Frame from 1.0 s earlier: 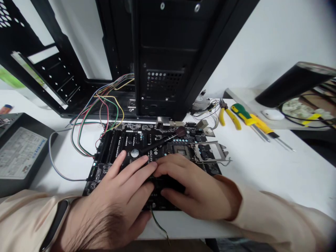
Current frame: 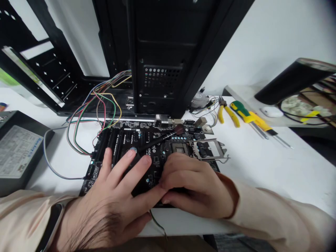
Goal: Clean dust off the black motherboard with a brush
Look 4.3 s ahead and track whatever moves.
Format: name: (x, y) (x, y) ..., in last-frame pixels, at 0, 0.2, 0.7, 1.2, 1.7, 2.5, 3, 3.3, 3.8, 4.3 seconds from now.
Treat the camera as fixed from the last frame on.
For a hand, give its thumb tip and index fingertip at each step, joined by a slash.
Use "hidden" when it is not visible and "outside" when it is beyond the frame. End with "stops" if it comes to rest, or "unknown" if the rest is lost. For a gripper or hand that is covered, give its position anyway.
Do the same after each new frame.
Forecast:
left hand: (147, 207)/(166, 187) (147, 205)/(166, 186) (148, 208)/(165, 187) (154, 218)/(162, 194) (154, 217)/(161, 196) (153, 213)/(157, 191) (151, 212)/(157, 188) (152, 212)/(158, 190) (155, 213)/(163, 186) (154, 211)/(163, 186)
right hand: (162, 201)/(161, 194) (162, 201)/(161, 196) (162, 200)/(161, 194) (163, 193)/(158, 178) (165, 190)/(162, 184) (166, 191)/(154, 172) (167, 177)/(156, 166) (173, 153)/(163, 149) (193, 157)/(198, 168) (176, 143)/(162, 137)

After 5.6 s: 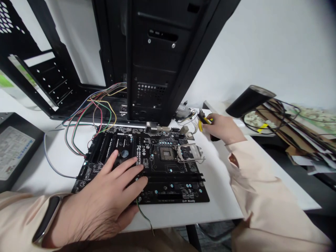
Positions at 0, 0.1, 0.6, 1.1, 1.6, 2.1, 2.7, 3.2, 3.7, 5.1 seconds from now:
thin green loose wire: (146, 218) (146, 218) (146, 218) (146, 218) (146, 218) (146, 218) (146, 218) (146, 218) (146, 218) (145, 230)
left hand: (139, 204)/(146, 185) (139, 204)/(147, 184) (138, 199)/(140, 183) (142, 200)/(145, 171) (140, 202)/(146, 171) (140, 197)/(143, 168) (141, 200)/(145, 168) (134, 196)/(146, 173) (131, 196)/(145, 170) (136, 199)/(133, 196)
right hand: (204, 125)/(205, 119) (203, 126)/(204, 122) (200, 124)/(199, 124) (198, 178)/(217, 185) (196, 179)/(215, 183) (199, 184)/(220, 191) (201, 180)/(217, 189) (196, 171)/(216, 182) (199, 176)/(211, 183) (140, 195)/(142, 206)

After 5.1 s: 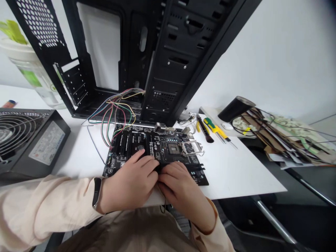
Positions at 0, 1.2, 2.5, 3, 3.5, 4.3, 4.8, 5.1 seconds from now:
thin green loose wire: (165, 204) (166, 195) (162, 199) (165, 198) (165, 198) (164, 197) stops
left hand: (155, 182)/(151, 181) (158, 181)/(153, 185) (153, 182)/(154, 178) (153, 178)/(155, 177) (153, 181)/(154, 177) (156, 181)/(156, 177) (155, 184)/(159, 173) (155, 184)/(156, 177)
right hand: (158, 179)/(160, 188) (202, 138)/(200, 138) (158, 181)/(154, 186) (160, 178)/(155, 185) (163, 178)/(156, 185) (162, 179)/(156, 184) (161, 182)/(153, 181) (159, 178)/(153, 184)

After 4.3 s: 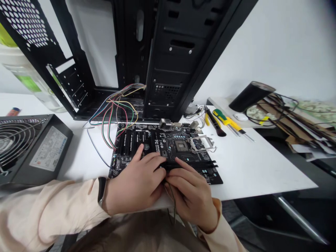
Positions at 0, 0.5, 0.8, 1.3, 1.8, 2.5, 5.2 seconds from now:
thin green loose wire: (173, 200) (169, 201) (171, 200) (176, 200) (176, 198) (181, 198) hidden
left hand: (164, 182)/(164, 177) (163, 185)/(167, 173) (163, 185)/(163, 177) (164, 186)/(163, 178) (161, 180)/(164, 182) (167, 181)/(163, 188) (155, 194)/(161, 195)
right hand: (171, 180)/(164, 186) (169, 184)/(161, 183) (167, 180)/(161, 185) (168, 180)/(164, 185) (168, 182)/(164, 183) (169, 184)/(165, 179) unknown

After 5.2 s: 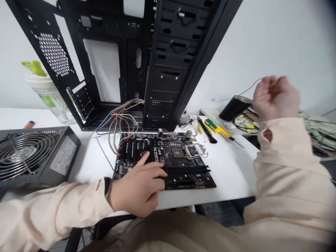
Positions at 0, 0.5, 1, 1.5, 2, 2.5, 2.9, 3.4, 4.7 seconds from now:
black-handled dusting brush: (206, 131) (206, 131) (206, 131) (206, 131) (206, 130) (243, 105) (195, 164) (200, 166) (190, 165)
thin green loose wire: hidden (263, 125) (252, 155) (270, 158) stops
left hand: (155, 195)/(160, 196) (160, 193)/(159, 195) (162, 193)/(159, 195) (162, 194)/(159, 194) (160, 185)/(169, 170) (160, 184)/(163, 161) (160, 185)/(162, 166) stops

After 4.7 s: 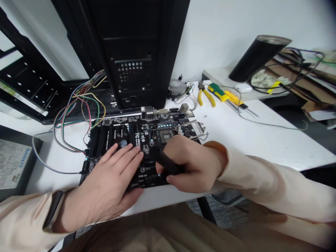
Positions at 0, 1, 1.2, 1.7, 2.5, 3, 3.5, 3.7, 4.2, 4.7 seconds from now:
black-handled dusting brush: (168, 164) (169, 157) (170, 157) (173, 162) (176, 154) (180, 168) (175, 162) (171, 153) (175, 141) (183, 139)
right hand: (167, 177)/(166, 179) (162, 178)/(162, 177) (163, 177)/(166, 177) (161, 182)/(164, 181) (157, 177)/(154, 168) (158, 184)/(154, 178) (157, 175)/(159, 174) (165, 167)/(177, 171) (163, 161)/(172, 163) (161, 152)/(163, 154)

